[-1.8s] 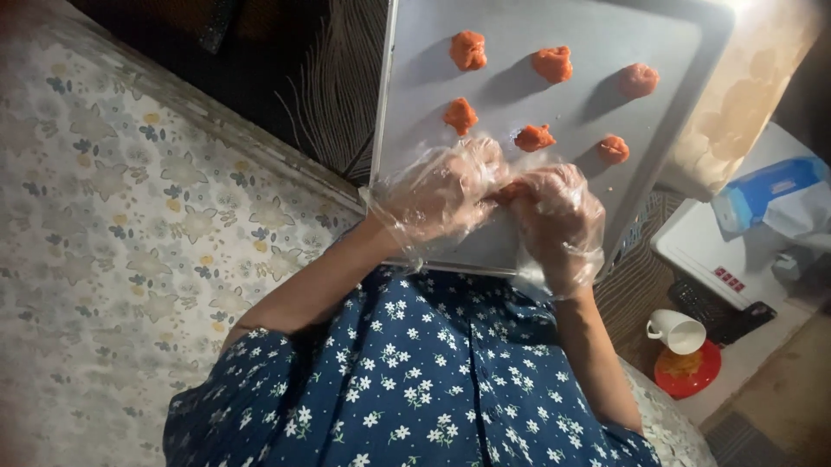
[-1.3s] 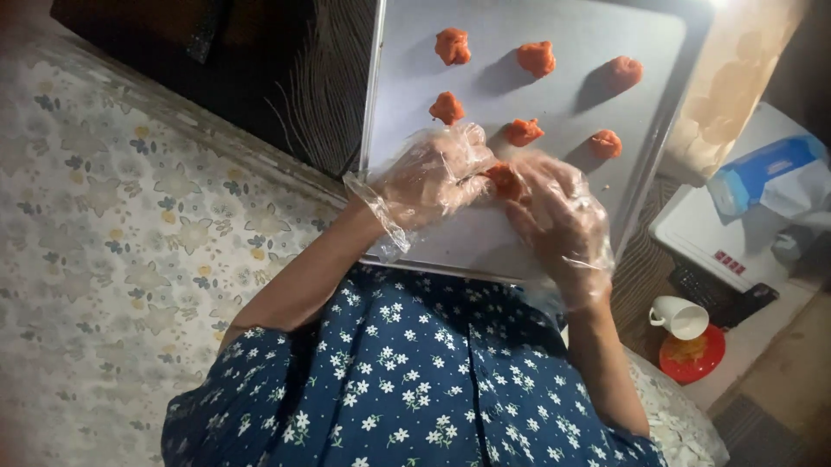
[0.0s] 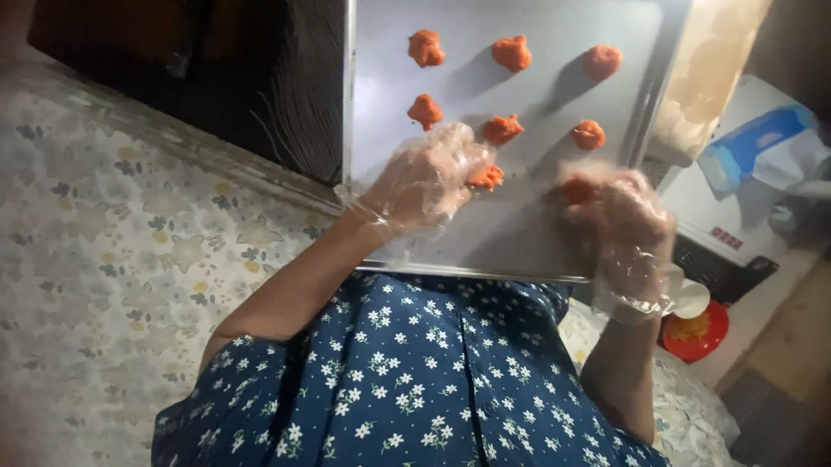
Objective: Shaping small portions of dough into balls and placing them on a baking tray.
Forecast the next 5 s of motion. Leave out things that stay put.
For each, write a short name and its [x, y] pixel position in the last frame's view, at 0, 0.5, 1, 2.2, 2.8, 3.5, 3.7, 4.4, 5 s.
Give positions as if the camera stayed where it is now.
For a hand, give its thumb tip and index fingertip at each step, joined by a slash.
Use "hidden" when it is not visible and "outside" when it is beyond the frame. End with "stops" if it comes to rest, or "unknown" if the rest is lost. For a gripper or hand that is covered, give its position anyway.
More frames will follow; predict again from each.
metal baking tray: [499, 130] [499, 130] [516, 82] [507, 82] stops
orange dough piece: [578, 191] [586, 152] stops
orange dough piece: [492, 178] [488, 174] [503, 123] [492, 140] [489, 147] [463, 142] [469, 145] hidden hidden
orange dough piece: [476, 179] [473, 174] [488, 123] [470, 144] [441, 141] [445, 145] [441, 143] [430, 137] [419, 130]
left hand: [452, 166]/[459, 157] [458, 177]/[470, 158] [477, 140]/[485, 103] [461, 147]/[464, 146] [430, 161]/[431, 128] [443, 147]/[447, 135] [442, 150]/[446, 142] [343, 200]/[417, 153] [421, 154]/[420, 100]
right hand: [587, 207]/[580, 188] [657, 183]/[686, 188] [638, 167]/[647, 134] [495, 139]/[488, 140] [496, 152]/[483, 123] [457, 148]/[468, 133] [462, 154]/[475, 147] [479, 171]/[472, 140] [505, 151]/[490, 118]

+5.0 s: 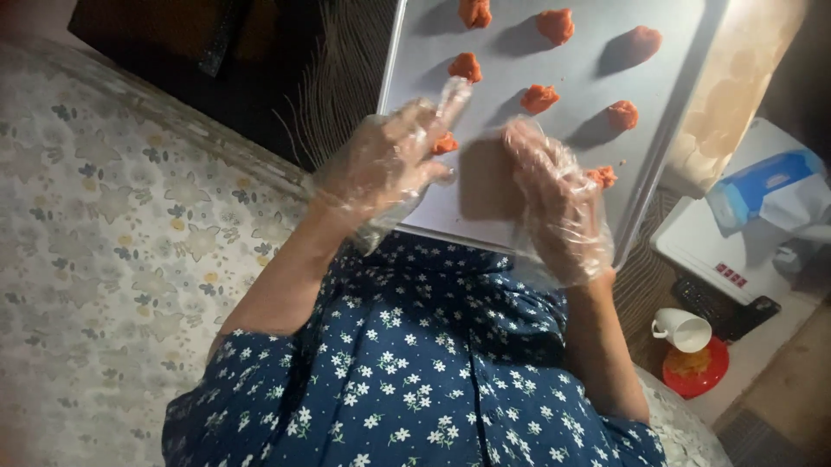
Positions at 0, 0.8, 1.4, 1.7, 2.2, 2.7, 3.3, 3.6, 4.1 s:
orange dough piece: hidden [503, 161] [487, 187] [500, 159] [517, 165] [509, 169] [501, 173] [504, 165] hidden
left hand: [442, 167]/[447, 116] [401, 115]/[378, 64] [394, 116]/[373, 64] [393, 117]/[375, 68] [399, 118]/[379, 70] stops
right hand: [526, 170]/[514, 138] [520, 156]/[502, 149] [496, 199]/[486, 161] [507, 158]/[500, 150] [520, 173]/[510, 141] [515, 151]/[501, 140] [499, 161]/[503, 161] [534, 146]/[522, 144] [515, 179]/[492, 155]

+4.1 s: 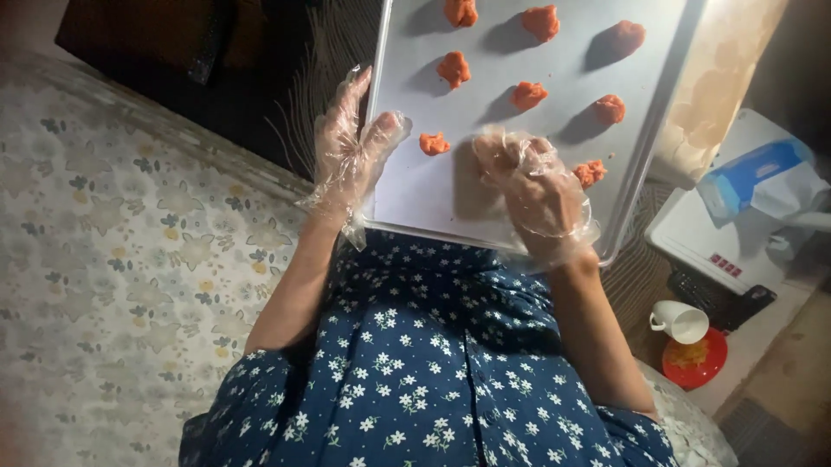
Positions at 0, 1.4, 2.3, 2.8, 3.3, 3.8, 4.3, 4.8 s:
right hand: [507, 175]/[483, 151] [509, 171]/[500, 135] [499, 155]/[496, 121] [533, 167]/[500, 141] [501, 153]/[498, 150] [507, 173]/[505, 144] [532, 160]/[511, 137] [498, 153]/[496, 149]

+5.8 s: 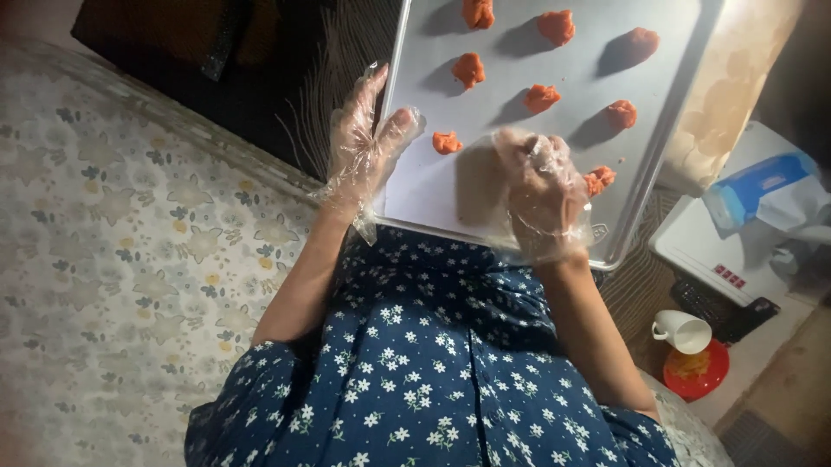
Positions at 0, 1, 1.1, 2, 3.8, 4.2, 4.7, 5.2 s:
orange dough piece: [505, 162] [505, 148] [507, 153] [498, 164] [508, 172] [512, 171] [501, 158] [492, 176]
right hand: [532, 163]/[505, 135] [543, 216]/[538, 153] [586, 192]/[568, 149] [510, 163]/[507, 137] [525, 166]/[505, 154] [540, 171]/[522, 177] [510, 157]/[509, 169] [537, 185]/[479, 171]

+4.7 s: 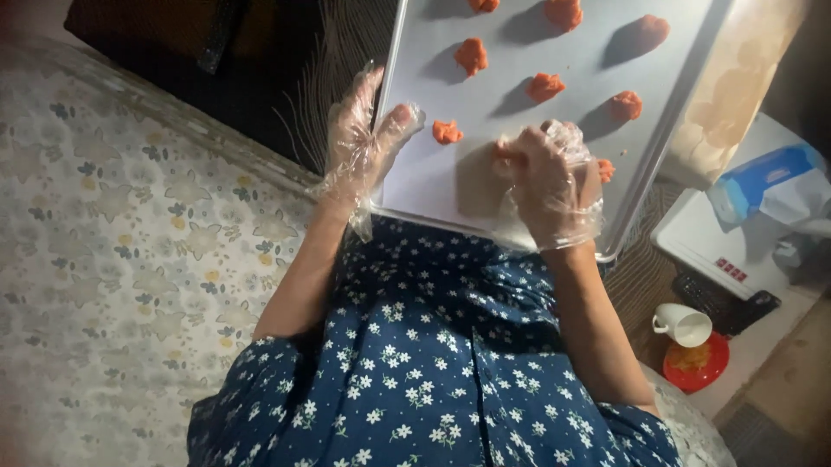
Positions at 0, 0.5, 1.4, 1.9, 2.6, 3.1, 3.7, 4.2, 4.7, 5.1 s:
metal baking tray: [538, 92] [535, 96] [535, 97] [536, 101] [538, 93] [527, 93] [519, 102] [527, 95] stops
orange dough piece: [504, 153] [494, 171] [510, 165] [516, 159] [513, 156] [512, 155] [520, 161] [522, 154] [533, 157] [524, 150]
left hand: [408, 110]/[387, 71] [403, 115]/[383, 71] [404, 115]/[384, 73] [407, 117]/[389, 75] [416, 115]/[390, 73] [399, 103]/[385, 78] [386, 105]/[371, 82] [393, 99]/[374, 75] [392, 114]/[382, 86] [396, 115]/[379, 84]
right hand: [512, 152]/[511, 164] [539, 181]/[480, 166] [516, 153]/[513, 135] [566, 174]/[526, 146] [514, 207]/[529, 166] [546, 166]/[527, 154] [540, 158]/[523, 175] [534, 148]/[525, 160] [552, 157]/[533, 157] [527, 156]/[517, 155]

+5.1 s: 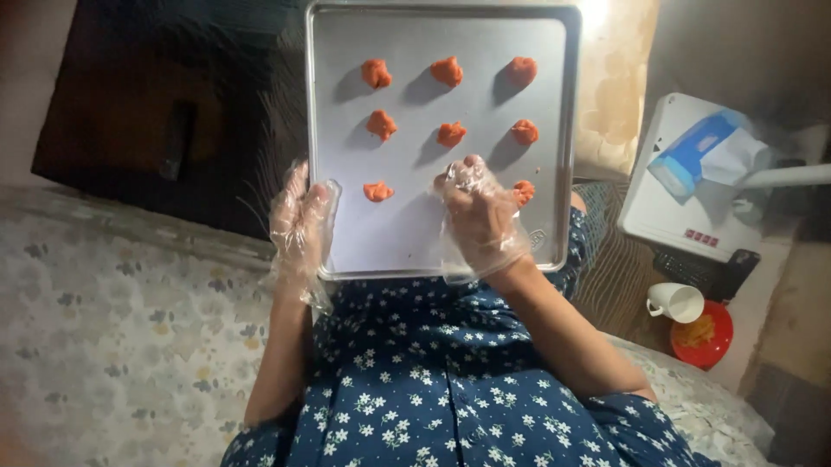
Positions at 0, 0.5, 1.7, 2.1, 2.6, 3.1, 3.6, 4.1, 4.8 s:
right hand: [452, 192]/[444, 193] [473, 194]/[452, 186] [449, 187]/[428, 170] [475, 188]/[450, 176] [459, 191]/[446, 202] [460, 173]/[452, 174] [475, 175]/[465, 163] [445, 190]/[442, 181] [435, 195]/[436, 183]

